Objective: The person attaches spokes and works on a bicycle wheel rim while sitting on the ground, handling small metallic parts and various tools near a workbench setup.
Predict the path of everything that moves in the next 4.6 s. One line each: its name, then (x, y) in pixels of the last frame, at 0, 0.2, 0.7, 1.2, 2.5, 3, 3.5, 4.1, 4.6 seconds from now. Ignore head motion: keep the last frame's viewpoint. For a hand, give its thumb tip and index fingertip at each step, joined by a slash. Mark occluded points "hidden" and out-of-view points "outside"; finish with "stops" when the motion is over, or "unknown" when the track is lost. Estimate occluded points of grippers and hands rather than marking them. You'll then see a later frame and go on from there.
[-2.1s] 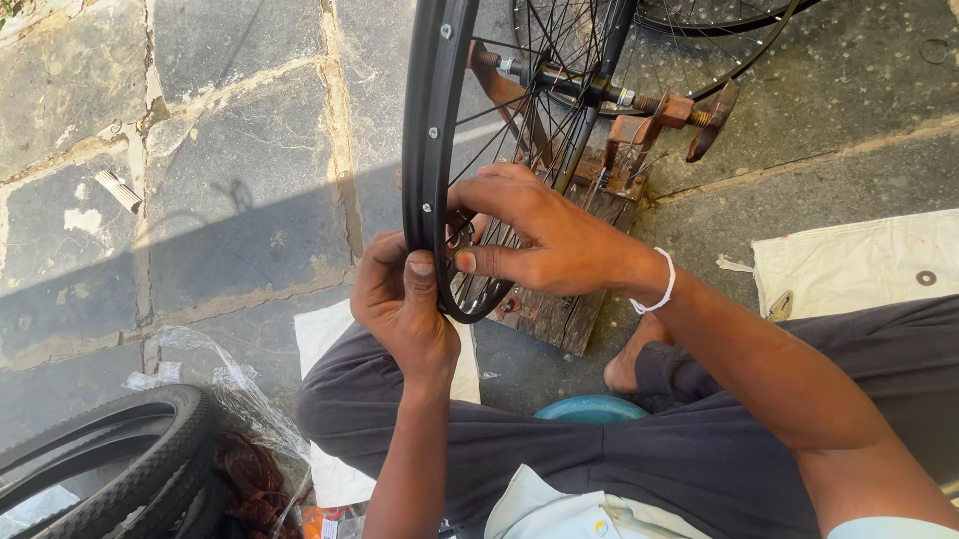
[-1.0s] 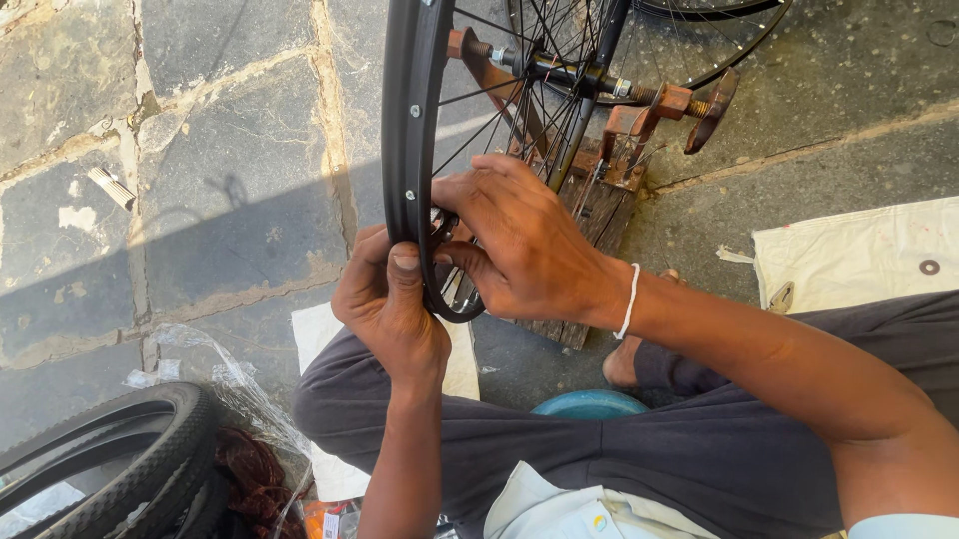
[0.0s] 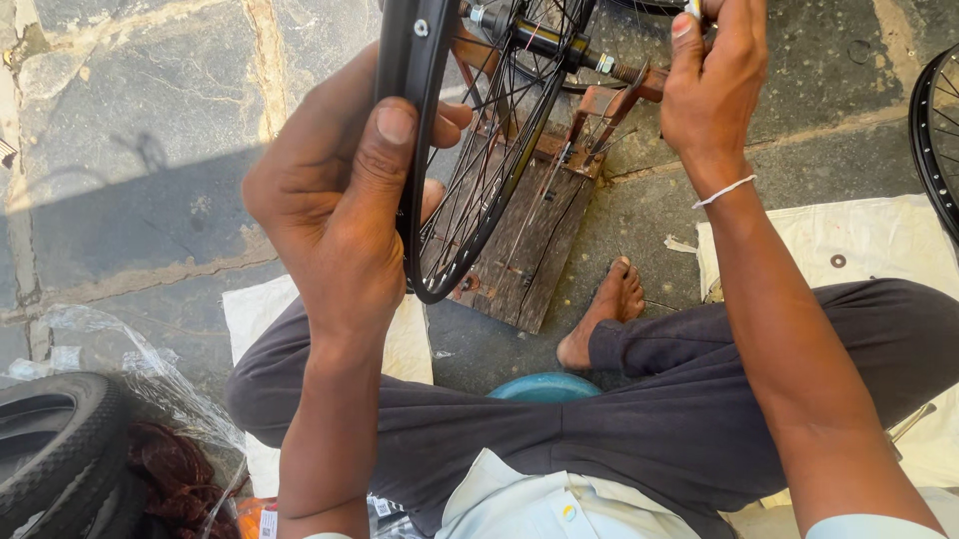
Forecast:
black spoked bicycle wheel: (487, 67) (490, 53) (487, 32) (543, 62) (490, 39) (507, 52) (521, 56) stops
small round silver spoke wrench: (692, 7) (690, 1) outside (716, 19) (540, 245) stops
left hand: (400, 111)/(402, 58) (403, 108)/(400, 60) (367, 58)/(414, 21) (496, 51)/(506, 17) (373, 85)/(406, 59) (444, 305)/(425, 291) (456, 299)/(436, 284) (485, 277)/(471, 272) (466, 284)/(453, 273)
right hand: (688, 23)/(700, 30) (685, 17)/(698, 34) (681, 11)/(689, 26) (710, 28)/(720, 44) (606, 85)/(622, 50) (601, 87)/(610, 84) (601, 79)/(616, 60) (607, 72)/(623, 57) (611, 72)/(629, 55)

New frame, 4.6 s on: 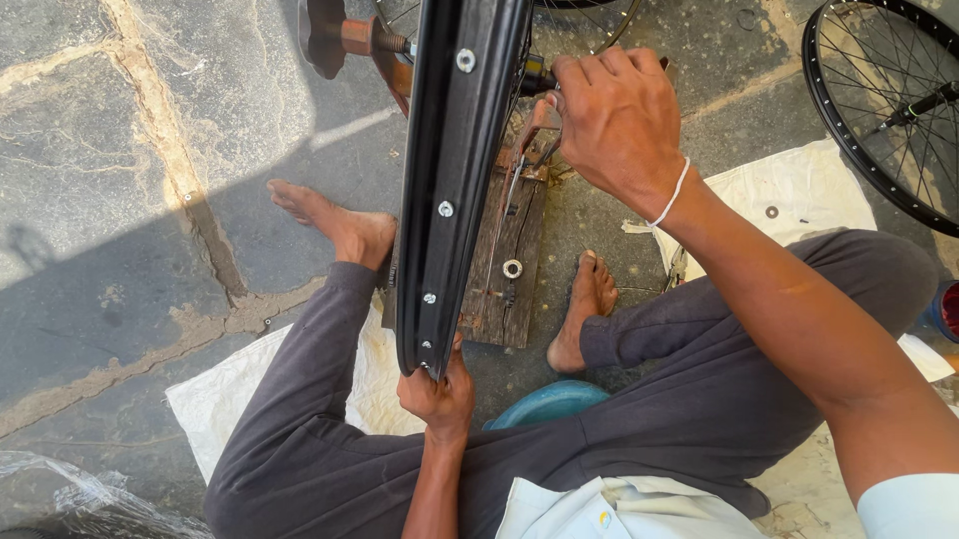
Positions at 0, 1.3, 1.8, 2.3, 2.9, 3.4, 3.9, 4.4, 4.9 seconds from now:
black spoked bicycle wheel: (465, 90) (456, 94) (452, 102) (450, 80) (439, 73) (457, 73) (381, 137) (395, 162) (397, 178)
left hand: (454, 333)/(437, 326) (454, 344)/(428, 339) (458, 335)/(440, 327) (442, 371)/(397, 363) (440, 350)/(399, 339) outside/(428, 22) (381, 235)/(384, 233) (433, 233)/(418, 225) (427, 221)/(413, 210)
right hand: (557, 94)/(570, 74) (558, 91)/(570, 73) (560, 95)/(571, 76) (555, 97)/(569, 78) (545, 94)/(561, 73) (539, 94)/(558, 70) (545, 82)/(551, 60) (512, 275)/(505, 256) (510, 256)/(516, 255)

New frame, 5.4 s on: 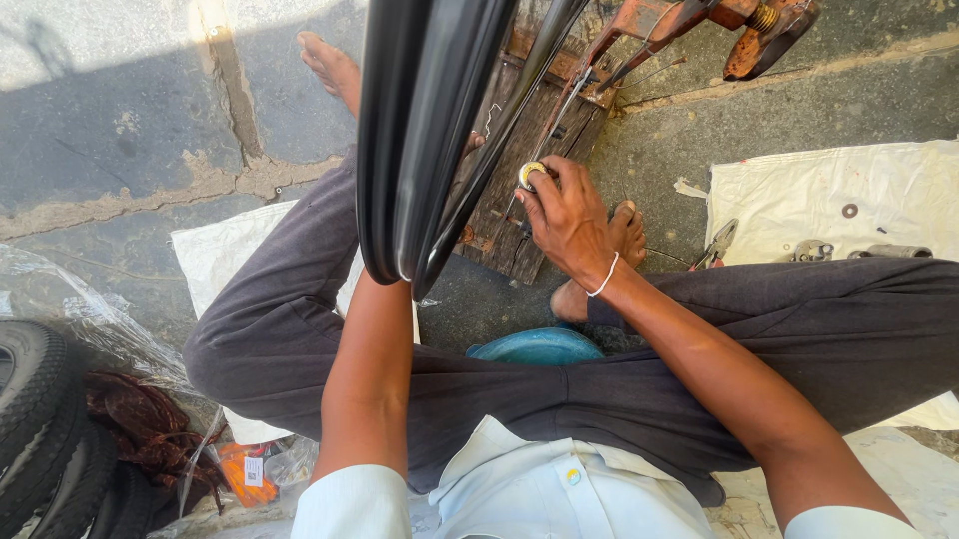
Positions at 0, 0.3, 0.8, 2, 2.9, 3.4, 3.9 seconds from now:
small round silver spoke wrench: (532, 177) (536, 174) (530, 194) (459, 261) (445, 302) (455, 266) (457, 255)
left hand: (466, 114)/(454, 93) (464, 111)/(453, 89) (462, 110)/(453, 84) (459, 123)/(453, 91) (457, 133)/(454, 95) (461, 157)/(464, 119) (459, 157)/(464, 118)
right hand: (519, 194)/(533, 174) (522, 195)/(535, 175) (520, 207)/(532, 203) (446, 258)/(467, 255) (410, 294)/(443, 294) (441, 266)/(462, 263) (445, 255)/(464, 250)

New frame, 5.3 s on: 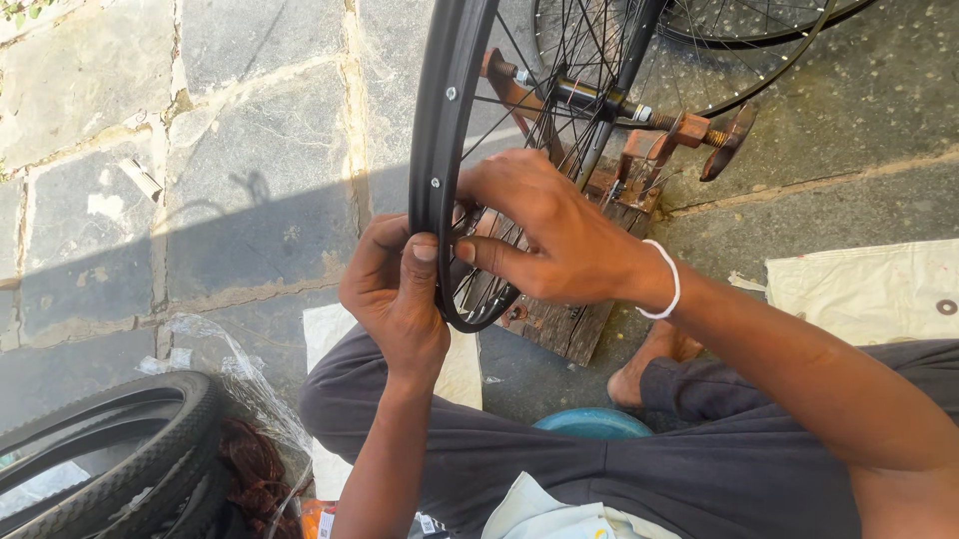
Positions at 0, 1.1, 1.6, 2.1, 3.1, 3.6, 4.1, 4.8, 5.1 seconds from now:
black spoked bicycle wheel: (532, 93) (529, 94) (528, 98) (531, 98) (528, 106) (517, 111) (515, 110) (508, 125) (517, 135)
small round silver spoke wrench: hidden hidden hidden hidden (702, 56) hidden hidden (623, 257) (625, 254)
left hand: (427, 238)/(432, 229) (422, 235)/(429, 227) (424, 234)/(431, 230) (427, 236)/(430, 229) (434, 285)/(446, 273) (430, 295)/(446, 285) (429, 295)/(442, 286) (346, 278)/(356, 289) (387, 292)/(393, 302)
right hand: (461, 258)/(438, 204) (463, 245)/(447, 196) (453, 252)/(449, 191) (436, 224)/(436, 194) (697, 75)/(712, 71) (712, 69)/(719, 72) (776, 72)/(770, 92) (610, 280)/(613, 255) (722, 344)/(736, 334)

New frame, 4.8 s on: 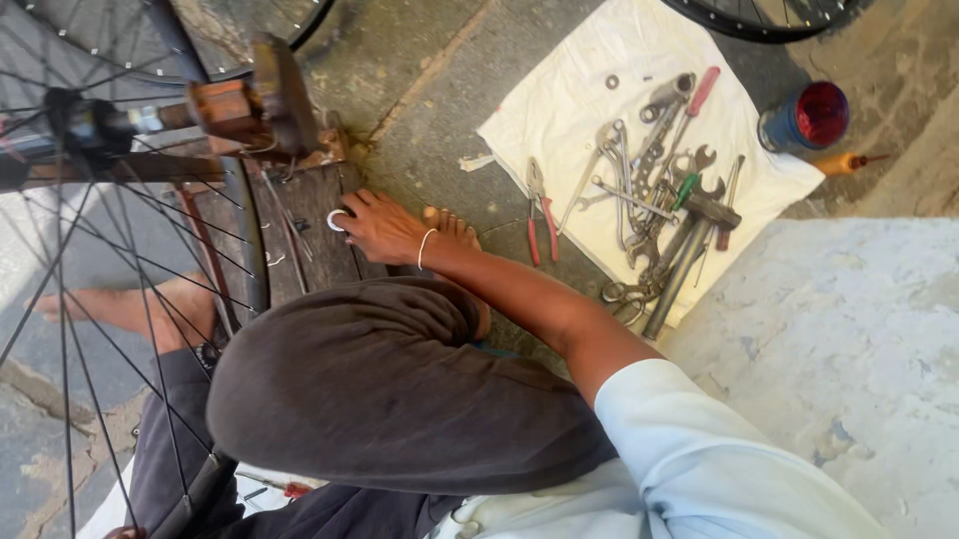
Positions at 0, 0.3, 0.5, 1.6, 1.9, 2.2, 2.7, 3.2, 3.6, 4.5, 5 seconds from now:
black spoked bicycle wheel: (75, 165) (105, 166) (107, 168) (52, 145) (52, 145) outside outside outside outside (40, 129) (75, 153)
flat multi-hole metal spanner: (650, 157) (650, 157) (650, 157) (679, 171) (762, 133) outside (540, 205) (615, 108) hidden (389, 153) (340, 206)
red-handled pliers: (539, 210) (539, 210) (539, 210) (539, 210) (539, 210) (538, 208) (535, 205) (579, 101) outside hidden hidden
left hand: (43, 490)/(77, 484) (129, 443)/(151, 442) (154, 408)/(171, 407) (306, 347)/(312, 343) outside outside outside outside outside (128, 302)/(153, 289) (133, 307)/(159, 281)
right hand: (349, 245)/(332, 221) (477, 227)/(480, 211) (582, 222)/(588, 215) (642, 178)/(648, 182) (740, 109)/(737, 113) outside (524, 211)/(545, 206) (601, 118)/(595, 121) (661, 478)/(572, 439) (421, 104)/(411, 117) (421, 178)/(421, 170)

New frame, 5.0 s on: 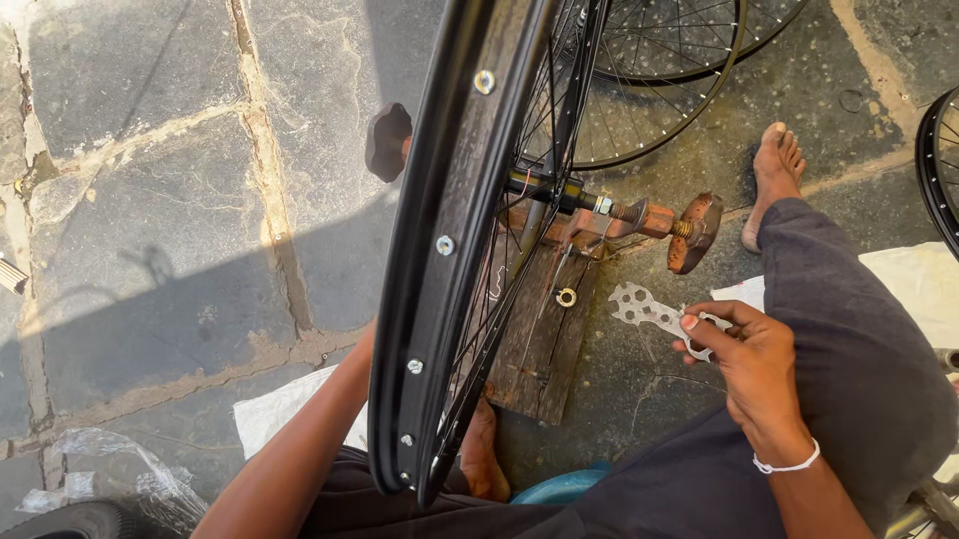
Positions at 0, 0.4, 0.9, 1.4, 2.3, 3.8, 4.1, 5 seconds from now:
black spoked bicycle wheel: (487, 187) (479, 186) (474, 190) (472, 189) (485, 179) (489, 176) (483, 179) (451, 209)
flat multi-hole metal spanner: (662, 317) (658, 315) (656, 311) (661, 310) (575, 282) (569, 278) (560, 295) (588, 354)
left hand: (436, 289)/(452, 279) (442, 283)/(458, 275) (439, 281)/(458, 274) (436, 277)/(455, 270) (456, 269)/(468, 261) (455, 281)/(466, 275) (444, 290)/(455, 282) (380, 331)/(372, 335)
right hand: (689, 319)/(687, 312) (691, 314)/(682, 309) (689, 312)/(679, 305) (699, 315)/(689, 307) (589, 291)/(565, 280) (557, 228)/(567, 276) (542, 298)/(542, 317) (569, 362)/(588, 373)

